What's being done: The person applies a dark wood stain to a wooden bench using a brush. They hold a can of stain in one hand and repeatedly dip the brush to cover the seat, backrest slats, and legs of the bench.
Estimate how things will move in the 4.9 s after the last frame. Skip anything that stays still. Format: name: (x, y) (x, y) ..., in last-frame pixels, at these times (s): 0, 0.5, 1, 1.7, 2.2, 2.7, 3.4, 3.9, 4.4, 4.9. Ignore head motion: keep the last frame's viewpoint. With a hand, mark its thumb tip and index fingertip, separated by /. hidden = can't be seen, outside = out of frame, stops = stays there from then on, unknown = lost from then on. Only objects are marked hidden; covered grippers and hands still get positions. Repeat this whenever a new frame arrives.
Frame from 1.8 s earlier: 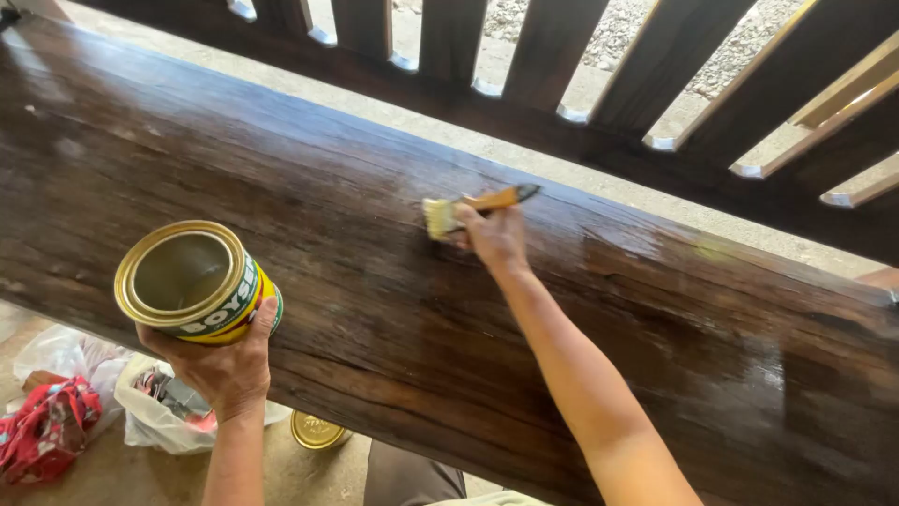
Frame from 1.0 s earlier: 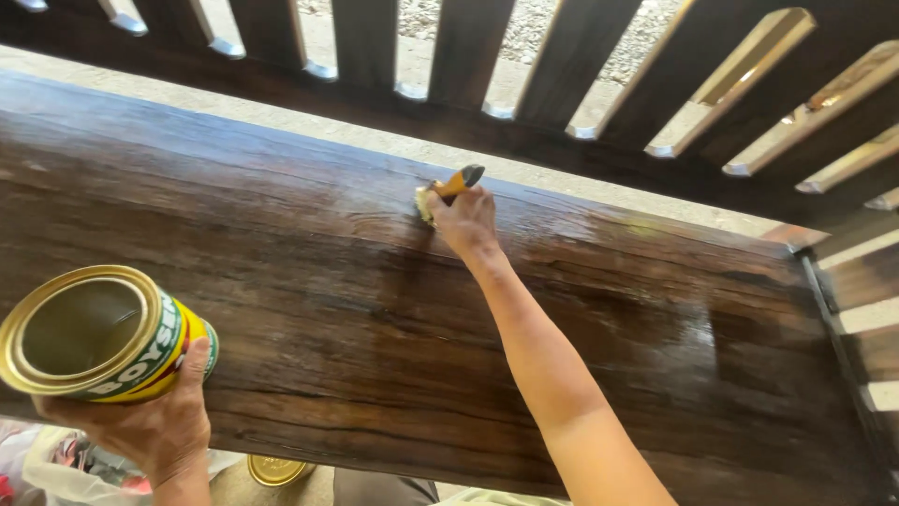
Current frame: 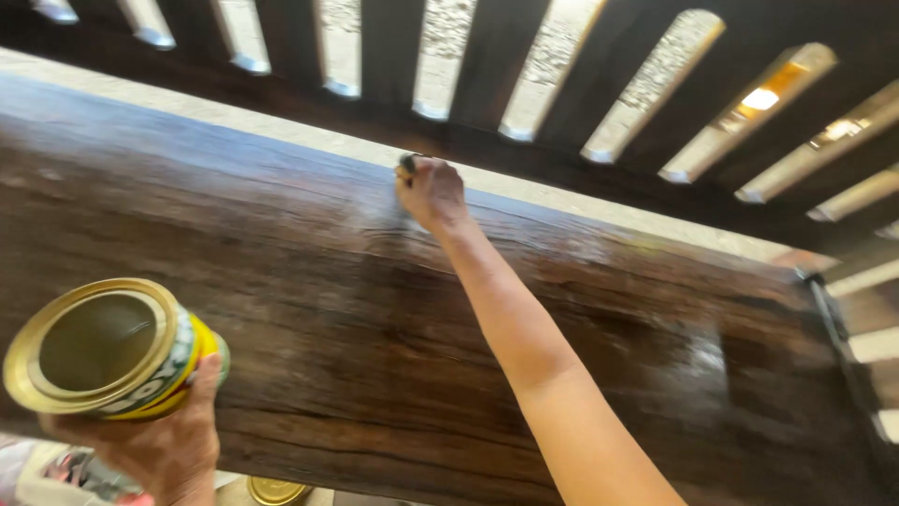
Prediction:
open yellow and green Boysen can: (115, 351) (122, 340) (106, 336) (110, 345) (93, 352) (96, 350) (120, 346) (151, 346) (160, 348) (170, 364)
paintbrush with orange handle: (407, 169) (676, 225) (518, 205) (533, 240) (471, 233) (425, 204) (658, 298) (700, 302) (647, 297) (805, 363)
left hand: (220, 357)/(66, 371) (204, 349)/(57, 371) (195, 345)/(35, 369) (208, 348)/(39, 379) (200, 358)/(29, 389) (200, 355)/(37, 379) (197, 364)/(55, 384) (186, 361)/(125, 352) (179, 342)/(152, 336) (175, 357)/(167, 344)
right hand: (407, 168)/(416, 175) (653, 223)/(664, 232) (497, 205)/(503, 206) (511, 243)/(519, 238) (452, 235)/(463, 233) (407, 203)/(412, 201) (635, 298)/(655, 298) (679, 322)/(678, 308) (638, 318)/(649, 308) (776, 373)/(780, 370)

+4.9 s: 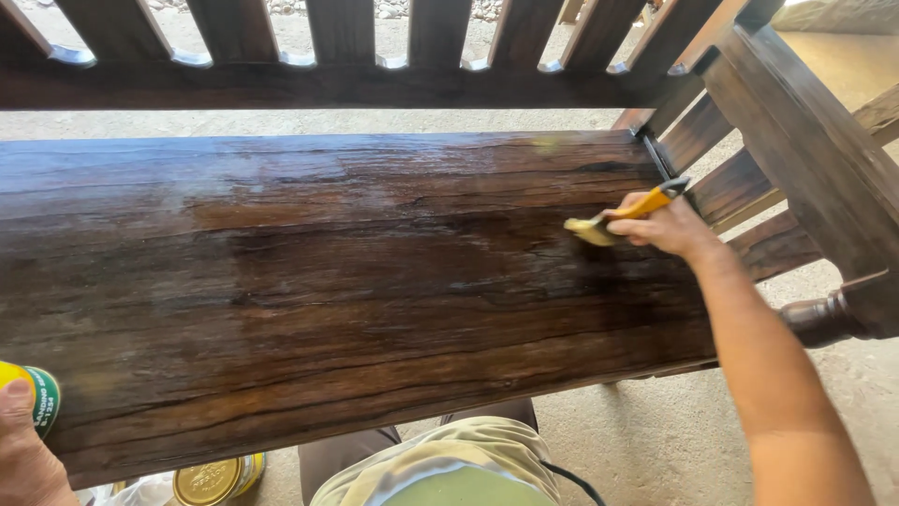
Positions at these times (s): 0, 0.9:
paintbrush with orange handle: (628, 212) (559, 222)
right hand: (610, 227)/(614, 224) (553, 239)/(559, 232)

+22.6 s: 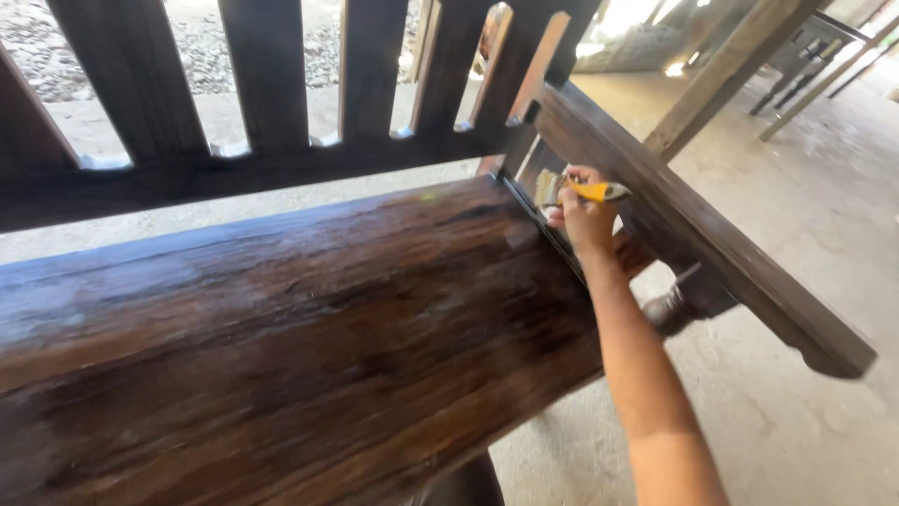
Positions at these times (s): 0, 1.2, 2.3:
paintbrush with orange handle: (580, 190) (571, 209) (552, 173)
right hand: (566, 187)/(569, 172) (562, 208)/(568, 208) (546, 174)/(551, 173)

